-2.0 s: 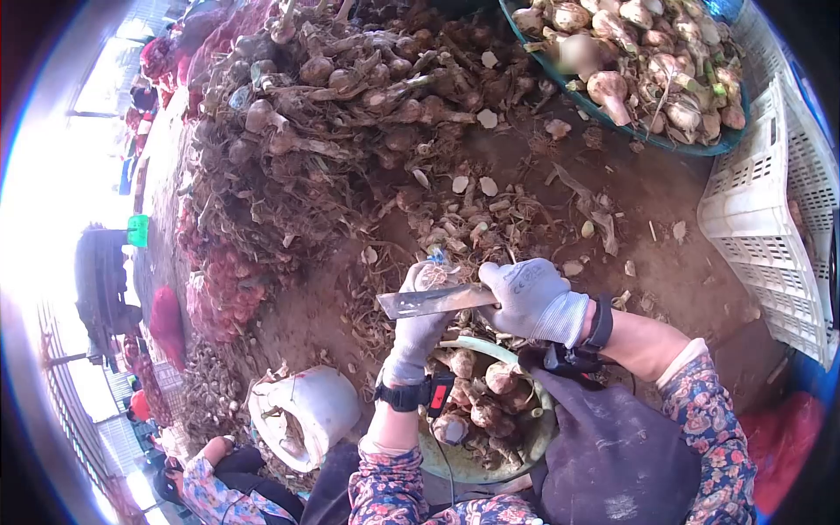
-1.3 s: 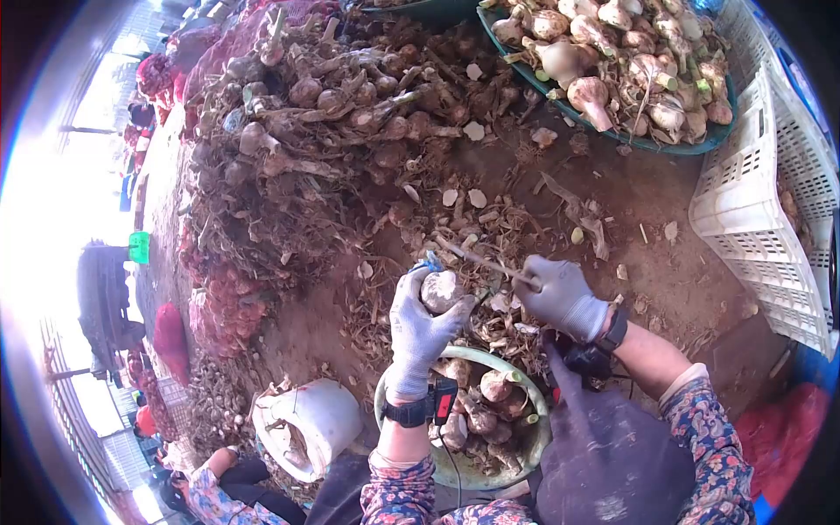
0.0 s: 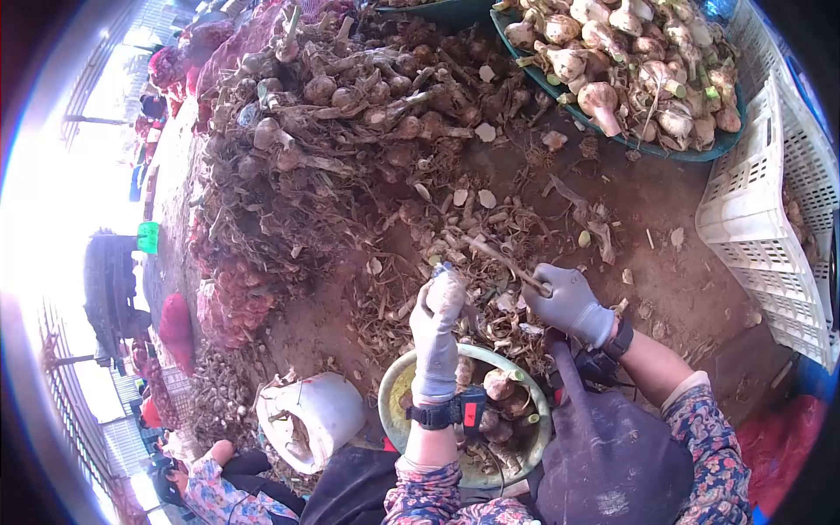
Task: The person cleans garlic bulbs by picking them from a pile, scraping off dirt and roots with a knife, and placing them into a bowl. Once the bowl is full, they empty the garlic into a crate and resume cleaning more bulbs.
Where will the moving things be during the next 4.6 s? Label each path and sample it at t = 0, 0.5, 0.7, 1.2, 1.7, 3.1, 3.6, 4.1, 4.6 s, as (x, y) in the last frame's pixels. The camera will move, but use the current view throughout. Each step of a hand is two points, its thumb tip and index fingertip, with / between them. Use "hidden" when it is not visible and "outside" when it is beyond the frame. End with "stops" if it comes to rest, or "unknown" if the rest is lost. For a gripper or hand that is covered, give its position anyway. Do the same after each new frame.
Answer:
broad-bladed knife: (507, 264) (461, 310) (525, 243) (513, 264) (447, 297) (527, 274) (555, 230) (488, 232) (475, 302)
garlic bulb: (445, 294) (448, 304) (455, 329) (518, 401) stops
garlic bulb: hidden hidden hidden hidden (444, 275) (451, 395) hidden hidden hidden
garlic bulb: hidden hidden hidden hidden hidden hidden (471, 173) (487, 269) (470, 284)
left hand: (457, 290)/(448, 275) (476, 317)/(459, 292) (481, 339)/(460, 308) (433, 218)/(408, 201) (470, 293)/(452, 264) (441, 356)/(432, 318) (460, 213)/(466, 236) (486, 302)/(492, 265) (497, 299)/(478, 278)
right hand: (525, 292)/(539, 290) (506, 304)/(510, 287) (546, 266)/(558, 264) (530, 283)/(542, 284) (491, 305)/(498, 283) (540, 294)/(549, 293) (555, 264)/(560, 270) (509, 268)/(520, 261) (520, 306)/(526, 288)

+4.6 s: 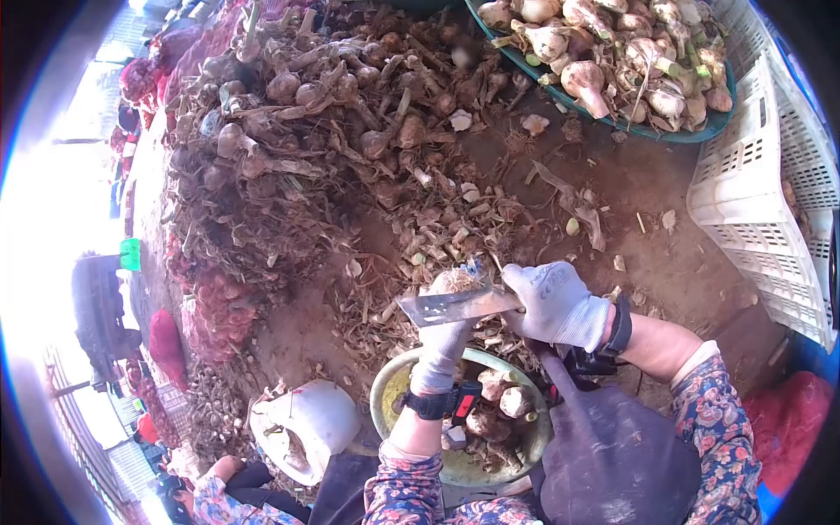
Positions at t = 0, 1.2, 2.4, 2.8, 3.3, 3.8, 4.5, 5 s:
broad-bladed knife: (461, 306) (528, 245) (513, 239) (504, 263) (452, 296) (464, 310) (534, 241) (466, 270)
garlic bulb: (454, 285) (436, 301) hidden hidden hidden hidden hidden hidden
garlic bulb: hidden hidden (412, 233) (405, 286) (447, 284) (448, 294) hidden hidden
garlic bulb: (373, 144) (373, 144) (373, 144) (373, 144) (373, 144) (373, 144) (373, 144) (466, 275)
left hand: (484, 300)/(462, 278) (460, 300)/(432, 282) (421, 226)/(416, 223) (414, 271)/(413, 282) (464, 303)/(435, 268) (472, 316)/(447, 286) (418, 164)/(394, 169) (481, 307)/(467, 260)
right hand: (510, 307)/(515, 287) (542, 275)/(553, 277) (529, 268)/(541, 268) (515, 283)/(521, 274) (498, 308)/(509, 291) (499, 305)/(502, 283) (545, 270)/(555, 267) (506, 284)/(517, 269)

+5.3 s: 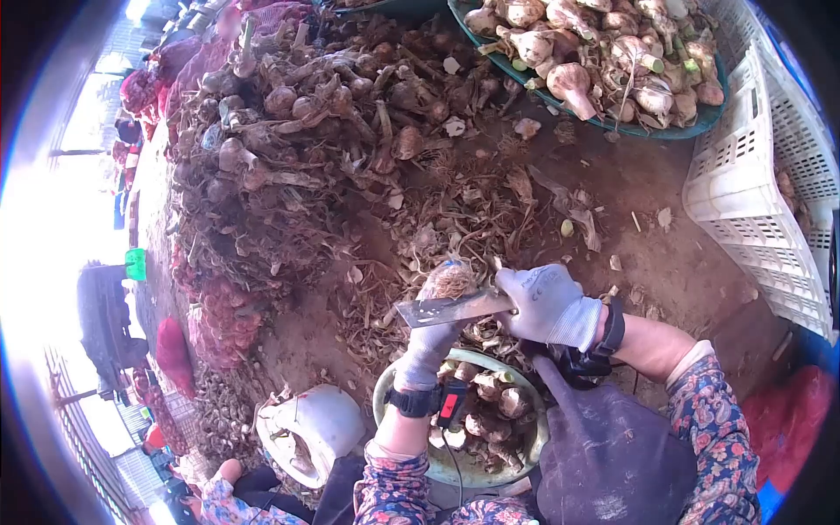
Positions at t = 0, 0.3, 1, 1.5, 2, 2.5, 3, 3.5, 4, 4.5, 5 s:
broad-bladed knife: (455, 307) (468, 307) (501, 247) (534, 256) (551, 240) (556, 228) (437, 223) (489, 253) (501, 239) (470, 332) (485, 332)
garlic bulb: (449, 282) (446, 291) (418, 302) (447, 393) hidden hidden hidden hidden hidden hidden hidden
large garlic bulb: (407, 142) (407, 142) (407, 142) (407, 142) (407, 142) (421, 154) (458, 294) (478, 293) (458, 291) (456, 311) (469, 335)
left hand: (473, 302)/(458, 270) (476, 309)/(474, 306) (430, 300)/(416, 294) (451, 408)/(450, 362) (510, 241)/(501, 216) (423, 171)/(411, 148) (457, 281)/(451, 268) (463, 329)/(462, 269) (479, 314)/(458, 269) (487, 331)/(477, 312) (484, 359)/(479, 335)
right hand: (504, 311)/(509, 290) (506, 306)/(509, 283) (519, 276)/(530, 278) (550, 284)/(554, 282) (566, 273)/(576, 278) (562, 258)/(570, 264) (476, 244)/(493, 241) (507, 292)/(516, 290) (521, 282)/(534, 277) (509, 338)/(524, 306) (512, 332)/(524, 307)

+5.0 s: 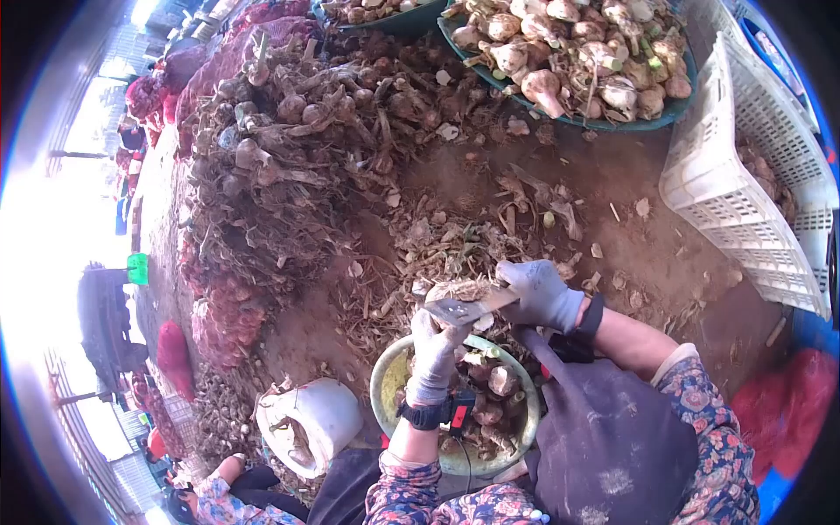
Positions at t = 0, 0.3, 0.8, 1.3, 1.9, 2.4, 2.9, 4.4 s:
broad-bladed knife: (471, 304) (471, 322) (479, 285) (469, 321) (531, 232) (521, 220) (550, 241) (496, 219)
large garlic bulb: (454, 299) (453, 322) (463, 307) (447, 314) (430, 376) (460, 395) hidden hidden
left hand: (468, 321)/(464, 303) (465, 345)/(462, 320) (489, 323)/(437, 283) (485, 322)/(458, 297) (456, 398)/(437, 318) (483, 417)/(462, 338) (419, 406)/(409, 397) (376, 190)/(388, 187)
right hand: (495, 304)/(505, 281) (497, 318)/(509, 298) (525, 299)/(538, 284) (504, 339)/(526, 304) (556, 254)/(564, 254) (549, 245)/(559, 237) (565, 283)/(577, 266) (505, 246)/(513, 249)

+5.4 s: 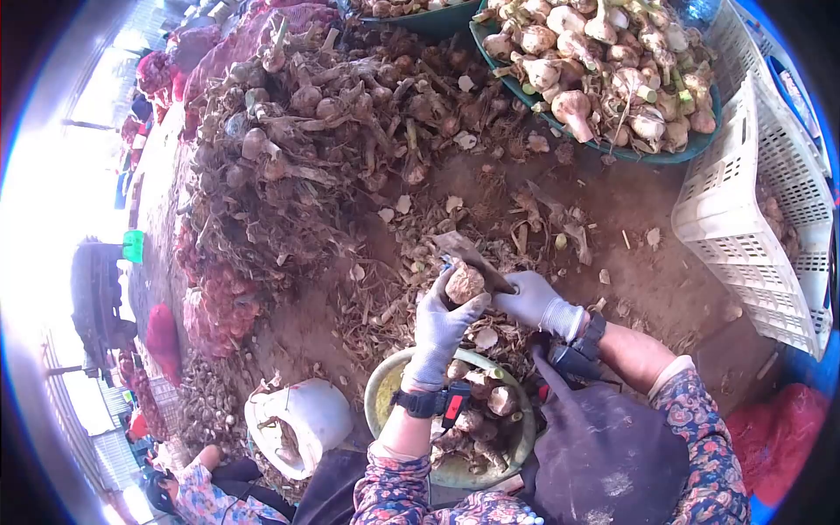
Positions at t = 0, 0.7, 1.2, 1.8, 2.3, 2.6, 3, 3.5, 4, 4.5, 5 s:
broad-bladed knife: (474, 261) (459, 315) (537, 242) (543, 252) (456, 297) (457, 317) (529, 248) (492, 253) (492, 275) (446, 337) (522, 261)
garlic bulb: (463, 283) (454, 301) (433, 376) hidden hidden hidden hidden hidden hidden hidden hidden
garlic bulb: hidden hidden hidden (401, 179) (457, 279) (457, 296) (465, 330) (434, 319) (448, 312) (441, 315) (436, 404)
left hand: (481, 298)/(456, 266) (486, 314)/(454, 288) (440, 391)/(438, 353) (412, 200)/(409, 188) (480, 302)/(460, 268) (477, 316)/(461, 286) (483, 353)/(479, 317) (420, 305)/(425, 288) (456, 332)/(443, 286) (469, 326)/(438, 297) (440, 417)/(450, 370)
right hand: (494, 299)/(501, 302) (499, 320)/(505, 299) (558, 264)/(566, 264) (557, 275)/(568, 281) (499, 303)/(506, 287) (498, 324)/(504, 296) (546, 266)/(554, 266) (506, 280)/(515, 281) (509, 306)/(517, 307) (491, 337)/(495, 313) (538, 276)/(548, 273)

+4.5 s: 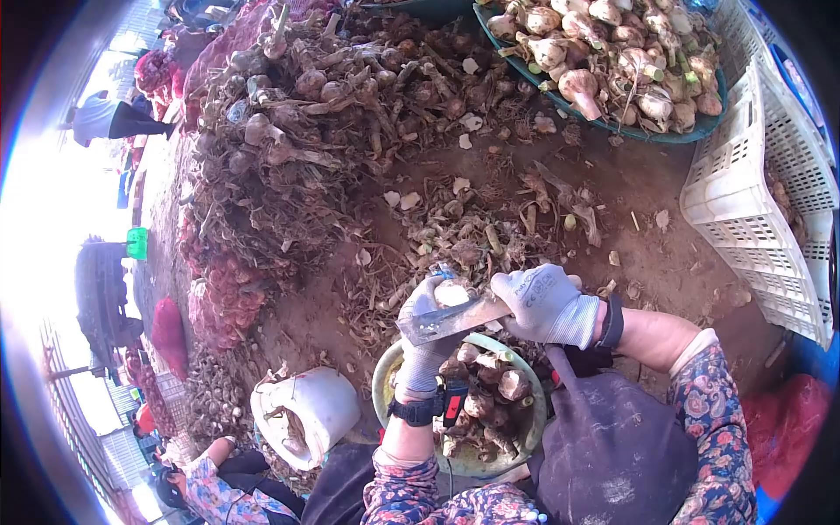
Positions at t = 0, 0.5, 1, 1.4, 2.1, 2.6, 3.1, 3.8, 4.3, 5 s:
broad-bladed knife: (455, 318) (531, 241) (541, 255) (507, 237) (486, 238) (444, 293) (459, 300) (529, 246) (544, 229) (464, 284)
garlic bulb: (450, 295) (446, 388) hidden hidden hidden hidden hidden hidden hidden hidden
garlic bulb: hidden hidden (381, 175) (417, 279) (451, 281) (443, 274) (442, 286) (492, 422) hidden hidden
garlic bulb: hidden hidden hidden hidden hidden hidden hidden hidden (399, 183) (466, 257)
left hand: (479, 306)/(447, 277) (450, 402)/(460, 352) (395, 154)/(371, 160) (395, 264)/(425, 250) (430, 292)/(444, 258) (457, 301)/(451, 271) (461, 301)/(456, 286) (395, 202)/(389, 204) (410, 206)/(409, 210) (476, 286)/(471, 269)
right hand: (502, 317)/(506, 292) (548, 256)/(558, 253) (553, 270)/(563, 273) (523, 266)/(533, 271) (507, 267)/(517, 270) (494, 296)/(501, 275) (490, 299)/(496, 277) (545, 270)/(552, 273) (553, 254)/(561, 260) (508, 291)/(520, 273)

